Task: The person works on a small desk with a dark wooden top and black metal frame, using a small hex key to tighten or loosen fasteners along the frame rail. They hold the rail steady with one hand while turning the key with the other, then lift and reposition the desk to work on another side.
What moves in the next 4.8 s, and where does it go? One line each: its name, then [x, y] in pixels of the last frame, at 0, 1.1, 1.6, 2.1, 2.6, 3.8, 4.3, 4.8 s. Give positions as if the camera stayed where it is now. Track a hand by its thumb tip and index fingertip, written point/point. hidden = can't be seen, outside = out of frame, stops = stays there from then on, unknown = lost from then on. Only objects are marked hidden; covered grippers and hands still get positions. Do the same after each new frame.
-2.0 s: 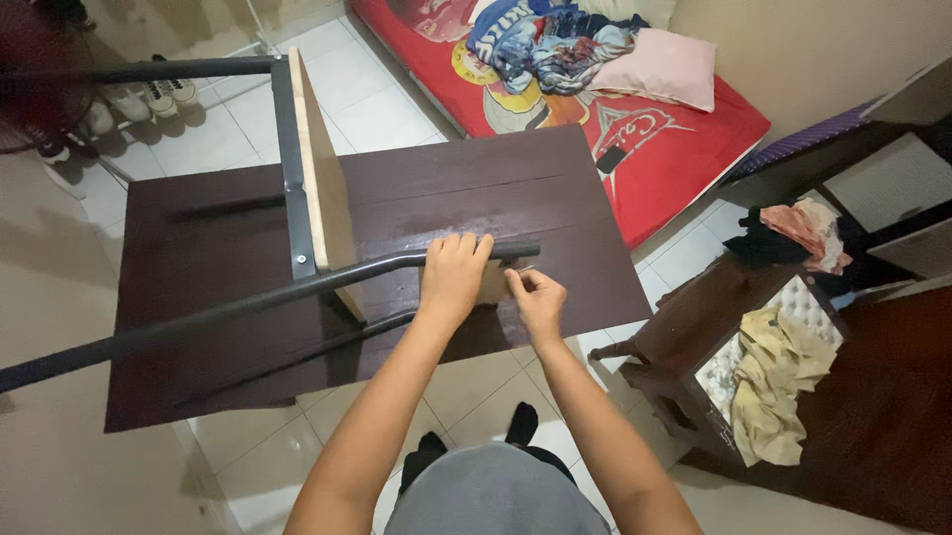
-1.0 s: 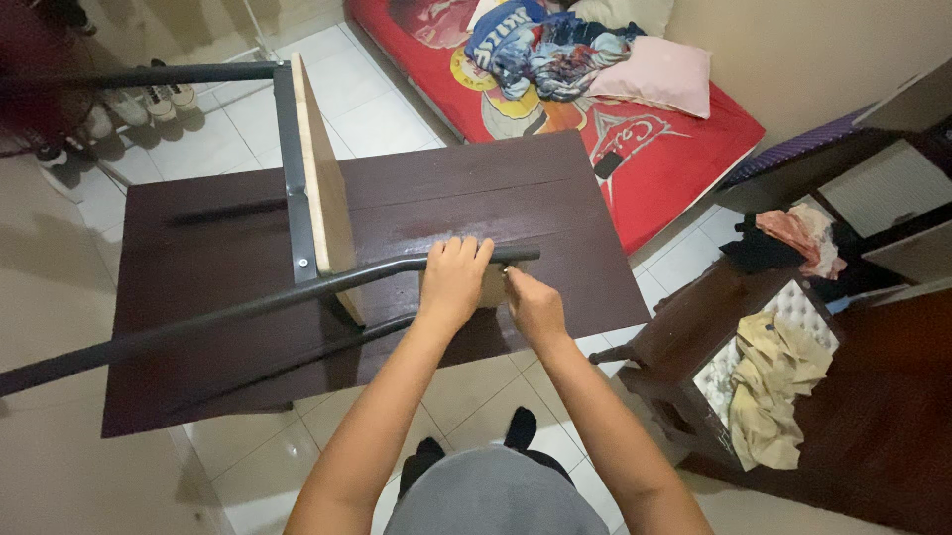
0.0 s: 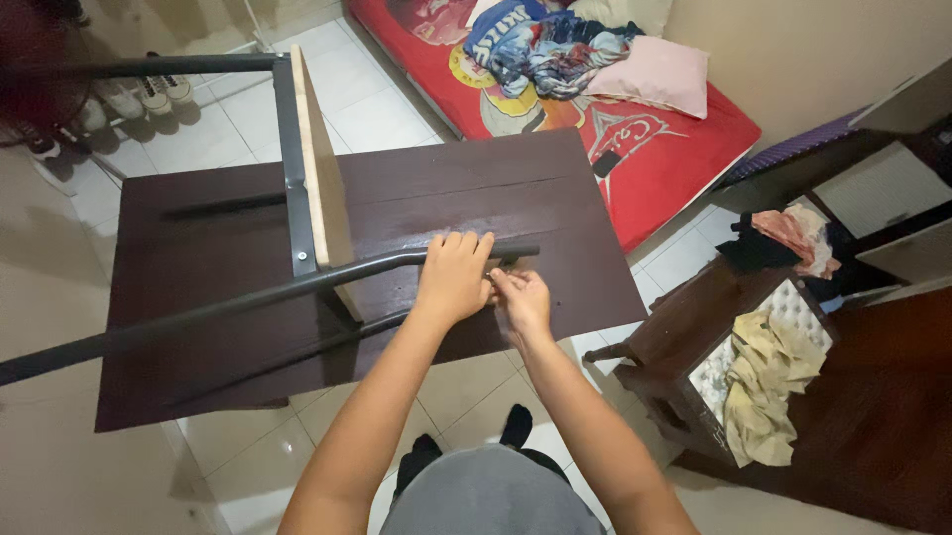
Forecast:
small silver hex key: [492, 275] [513, 270] [507, 275] stops
left hand: [484, 282]/[487, 234] [481, 283]/[486, 237] [483, 282]/[487, 236] [482, 282]/[487, 236] [489, 281]/[488, 236] [479, 272]/[485, 239] [468, 255]/[471, 251] [471, 263]/[468, 257]

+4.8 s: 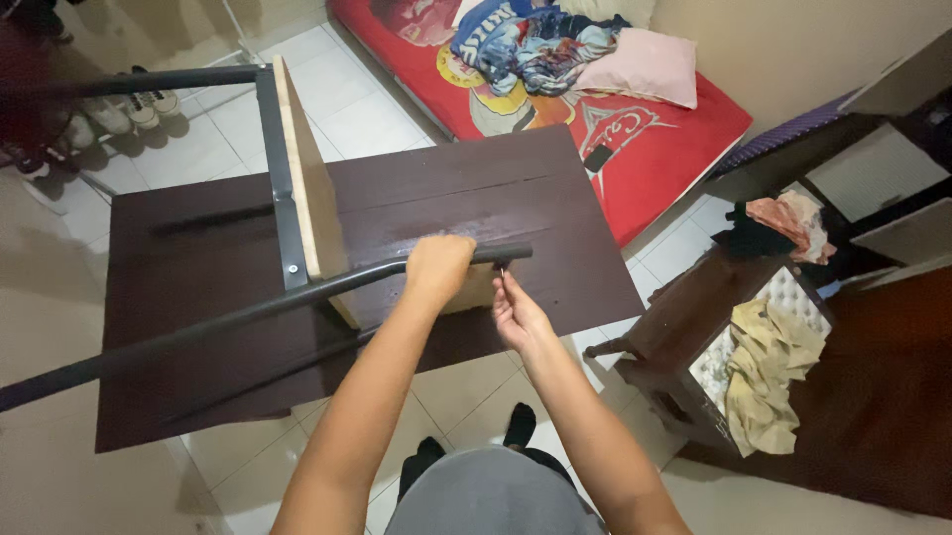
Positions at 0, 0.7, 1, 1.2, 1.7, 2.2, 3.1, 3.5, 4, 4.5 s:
left hand: [465, 264]/[461, 258] [465, 259]/[461, 255] [470, 268]/[462, 255] [464, 256]/[463, 251] [490, 247]/[465, 257] [490, 246]/[475, 247] [490, 254]/[479, 250] [491, 253]/[475, 253] [491, 256]/[472, 251] [460, 269]/[464, 249]

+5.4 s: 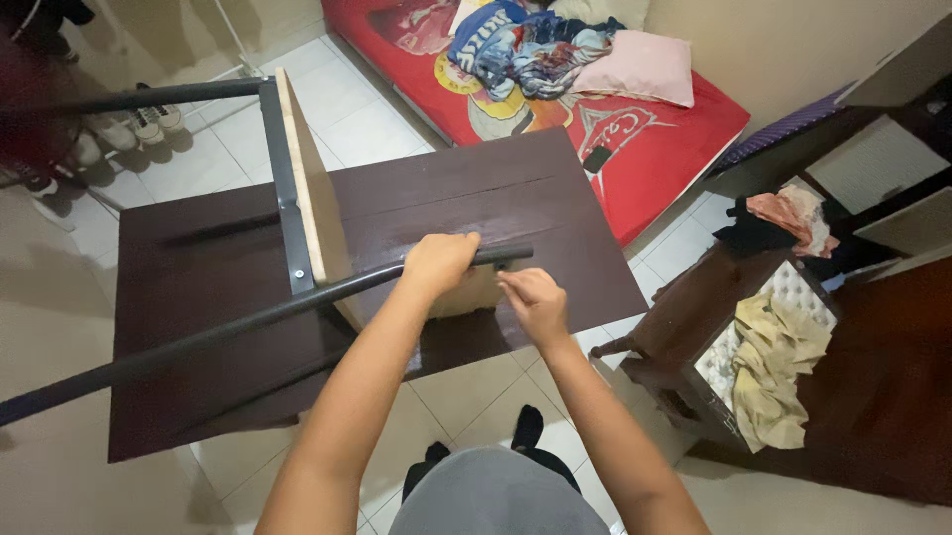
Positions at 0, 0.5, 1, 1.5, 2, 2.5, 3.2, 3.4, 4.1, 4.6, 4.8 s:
right hand: [505, 285]/[503, 276] [507, 284]/[505, 283] [506, 280]/[500, 283] [502, 275]/[495, 283] [495, 273]/[494, 282] [488, 265]/[481, 279] [495, 273]/[487, 275] [499, 275]/[492, 279] stops

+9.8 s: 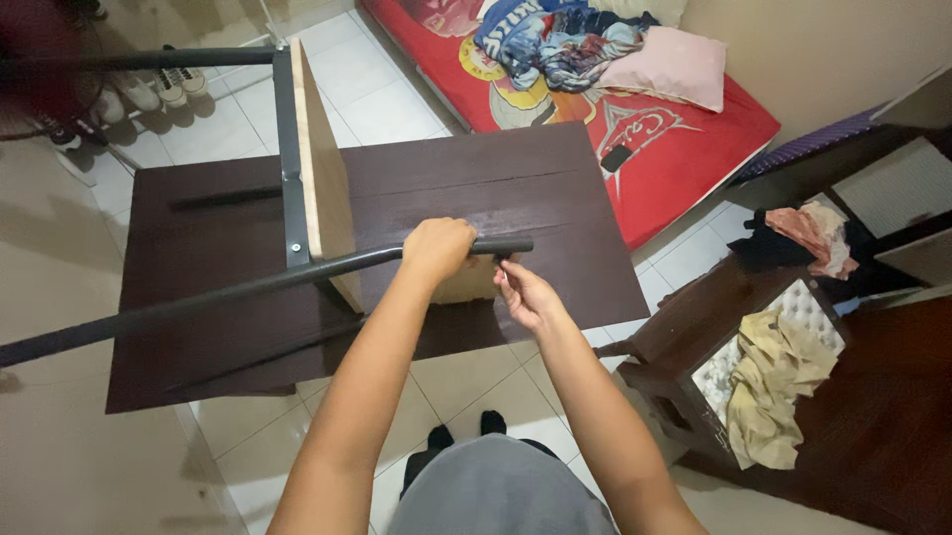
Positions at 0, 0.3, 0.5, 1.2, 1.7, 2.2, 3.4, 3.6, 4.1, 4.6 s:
small silver hex key: [503, 275] [507, 278] [513, 281] [536, 283] [550, 304] [595, 302] [571, 294] [572, 294] [587, 284] [559, 279]
left hand: [468, 263]/[463, 249] [468, 260]/[462, 248] [471, 260]/[464, 246] [476, 259]/[468, 236] [494, 272]/[493, 250] [521, 334]/[523, 325] [538, 340]/[532, 333] [540, 339]/[535, 329] [540, 336]/[534, 327] [521, 332]/[515, 326]
right hand: [505, 258]/[501, 266] [506, 262]/[500, 269] [514, 268]/[507, 274] [542, 278]/[534, 279] [547, 292]/[547, 291] [574, 299]/[577, 294] [552, 307]/[555, 303] [553, 308]/[555, 302] [565, 291]/[570, 280] [532, 278]/[534, 281]

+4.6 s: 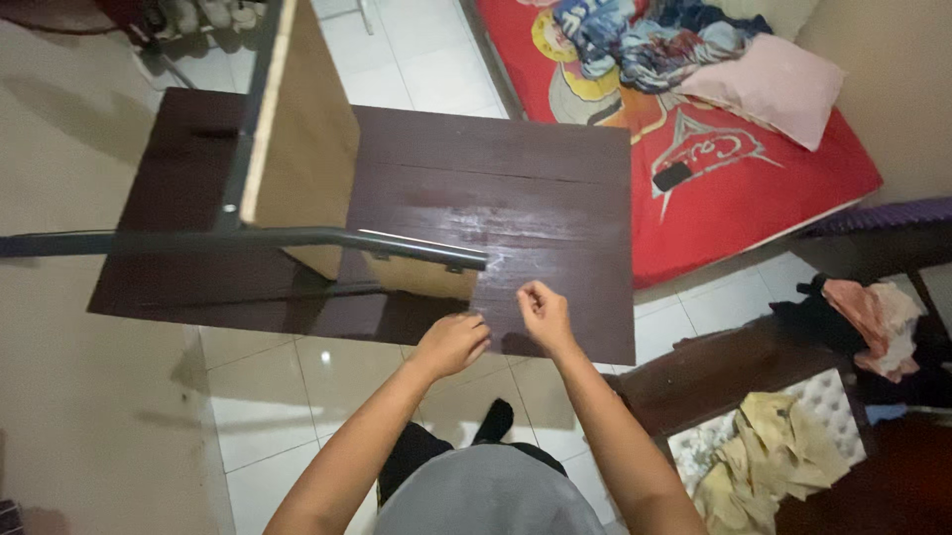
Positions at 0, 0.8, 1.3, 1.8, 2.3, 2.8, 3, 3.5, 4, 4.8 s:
wooden chair with black metal frame: [295, 175] [295, 175] [295, 175] [295, 175] [295, 175] [294, 165] [306, 158] [305, 154] [287, 142] [190, 140]
small silver hex key: [535, 305] [503, 338] [570, 345] [564, 334] [569, 340] [561, 337] stops
left hand: [487, 347]/[482, 339] [445, 357]/[442, 350] [522, 356]/[524, 342] [509, 349]/[510, 335] [510, 355]/[511, 348] [376, 274]/[361, 228] [352, 257]/[323, 229] [349, 242]/[320, 231] [321, 232]/[285, 220] [142, 233]/[80, 228]
right hand: [519, 292]/[521, 296] [501, 332]/[501, 325] [559, 340]/[565, 335] [551, 328]/[556, 323] [520, 317]/[528, 318] [412, 321]/[418, 316] [398, 317]/[407, 314] [357, 294]/[354, 306] [340, 275]/[353, 283] [322, 270]/[327, 259]

